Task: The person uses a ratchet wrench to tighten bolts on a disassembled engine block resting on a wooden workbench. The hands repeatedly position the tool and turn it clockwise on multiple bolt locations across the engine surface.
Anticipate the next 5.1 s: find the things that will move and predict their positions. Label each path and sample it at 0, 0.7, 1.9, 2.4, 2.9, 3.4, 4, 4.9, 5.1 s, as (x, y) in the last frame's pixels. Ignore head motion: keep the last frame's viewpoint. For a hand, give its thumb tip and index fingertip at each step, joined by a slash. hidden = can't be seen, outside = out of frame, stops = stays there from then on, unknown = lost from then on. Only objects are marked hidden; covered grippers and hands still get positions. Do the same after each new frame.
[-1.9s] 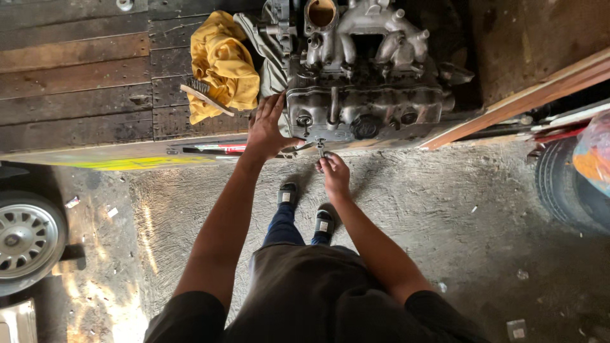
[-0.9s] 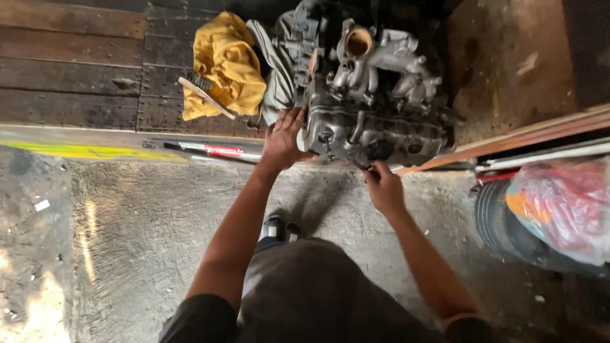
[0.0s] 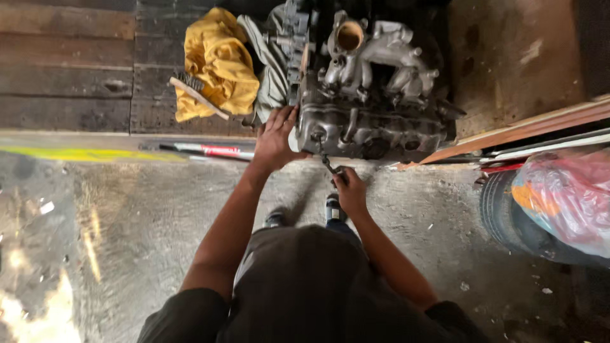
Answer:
metal wrench: (332, 170) (335, 167) (324, 170) (338, 160) (354, 165) (331, 173) (332, 175) (341, 168) (341, 160)
right hand: (335, 178)/(337, 176) (344, 173)/(342, 166) (323, 178)/(324, 176) (347, 167)/(343, 165) (356, 172)/(357, 166) (331, 180)/(330, 177) (331, 179)/(329, 177) (343, 172)/(346, 168) (350, 173)/(350, 169)

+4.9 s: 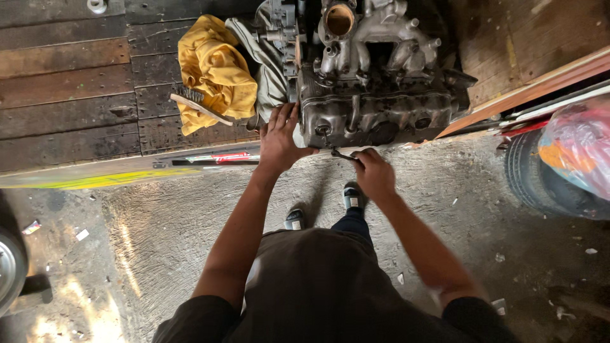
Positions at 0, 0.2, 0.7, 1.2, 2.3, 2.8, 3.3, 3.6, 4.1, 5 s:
metal wrench: (347, 157) (346, 149) (357, 161) (337, 163) (346, 168) (335, 163) (346, 152) (348, 154) (339, 165) (346, 150)
right hand: (350, 161)/(353, 156) (357, 161)/(356, 157) (357, 166)/(357, 163) (337, 167)/(337, 165) (346, 174)/(347, 173) (336, 167)/(334, 166) (354, 158)/(355, 155) (354, 159)/(355, 155) (341, 173)/(338, 171) (359, 160)/(356, 154)

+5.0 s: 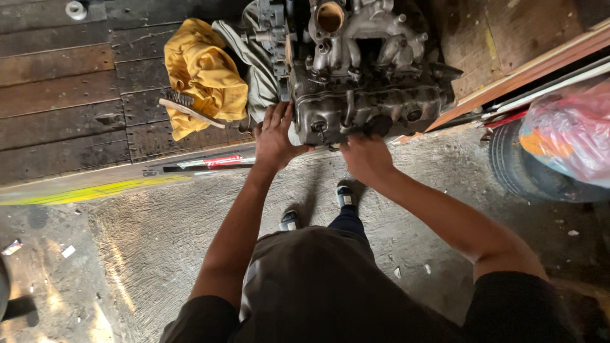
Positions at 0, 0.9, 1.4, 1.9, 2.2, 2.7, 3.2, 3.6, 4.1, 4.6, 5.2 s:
metal wrench: (340, 147) (334, 161) (333, 161) (337, 159) (343, 152) (355, 155) (334, 161) (334, 162) (340, 156) (341, 141) (334, 158)
right hand: (353, 156)/(350, 151) (335, 167)/(334, 165) (334, 166)/(332, 164) (337, 164)/(336, 161) (348, 156)/(351, 153) (355, 160)/(356, 157) (335, 167)/(333, 165) (335, 168)/(332, 165) (344, 161)/(346, 154) (349, 145)/(349, 140) (336, 166)/(335, 163)

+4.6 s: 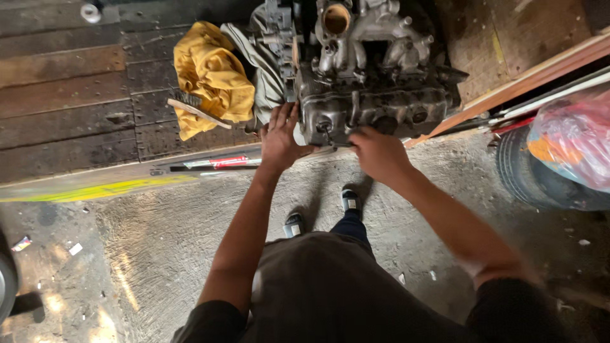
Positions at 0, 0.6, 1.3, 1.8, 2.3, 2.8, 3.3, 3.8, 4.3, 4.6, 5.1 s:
metal wrench: (346, 145) (339, 162) (352, 153) (346, 154) (352, 150) (336, 161) (338, 160) (336, 146) (339, 159) (335, 160) (340, 158)
right hand: (354, 149)/(354, 144) (340, 170)/(339, 167) (358, 156)/(360, 150) (351, 159)/(352, 154) (356, 157)/(358, 152) (337, 167)/(337, 167) (338, 165)/(337, 162) (348, 153)/(348, 154) (343, 168)/(339, 167) (337, 168)/(334, 167) (343, 164)/(341, 162)

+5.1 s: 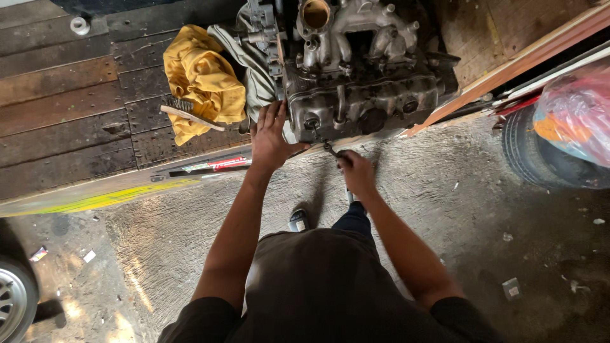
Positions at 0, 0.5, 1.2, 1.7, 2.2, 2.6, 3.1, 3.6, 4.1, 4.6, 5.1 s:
metal wrench: (335, 154) (337, 144) (332, 160) (339, 153) (351, 143) (335, 158) (336, 155) (335, 144) (359, 161) (333, 156) (337, 152)
right hand: (338, 160)/(337, 158) (349, 148)/(345, 142) (335, 166)/(333, 164) (343, 159)/(344, 151) (350, 150)/(350, 143) (337, 166)/(336, 162) (339, 161)/(339, 156) (349, 153)/(347, 150) (360, 165)/(358, 160) (337, 163)/(334, 161) (342, 157)/(342, 153)

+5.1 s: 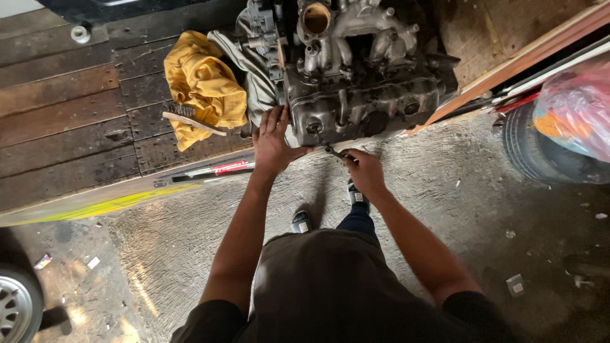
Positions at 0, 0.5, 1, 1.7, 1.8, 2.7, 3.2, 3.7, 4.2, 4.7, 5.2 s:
metal wrench: (339, 155) (336, 146) (338, 160) (327, 156) (328, 154) (328, 162) (329, 154) (334, 144) (347, 149) (326, 162) (326, 161)
right hand: (344, 160)/(344, 156) (349, 157)/(344, 149) (339, 167)/(341, 166) (329, 160)/(331, 157) (333, 158)/(334, 154) (331, 168)/(330, 165) (330, 159)/(330, 156) (349, 153)/(349, 151) (346, 155)/(345, 150) (330, 169)/(329, 167) (328, 166)/(326, 164)

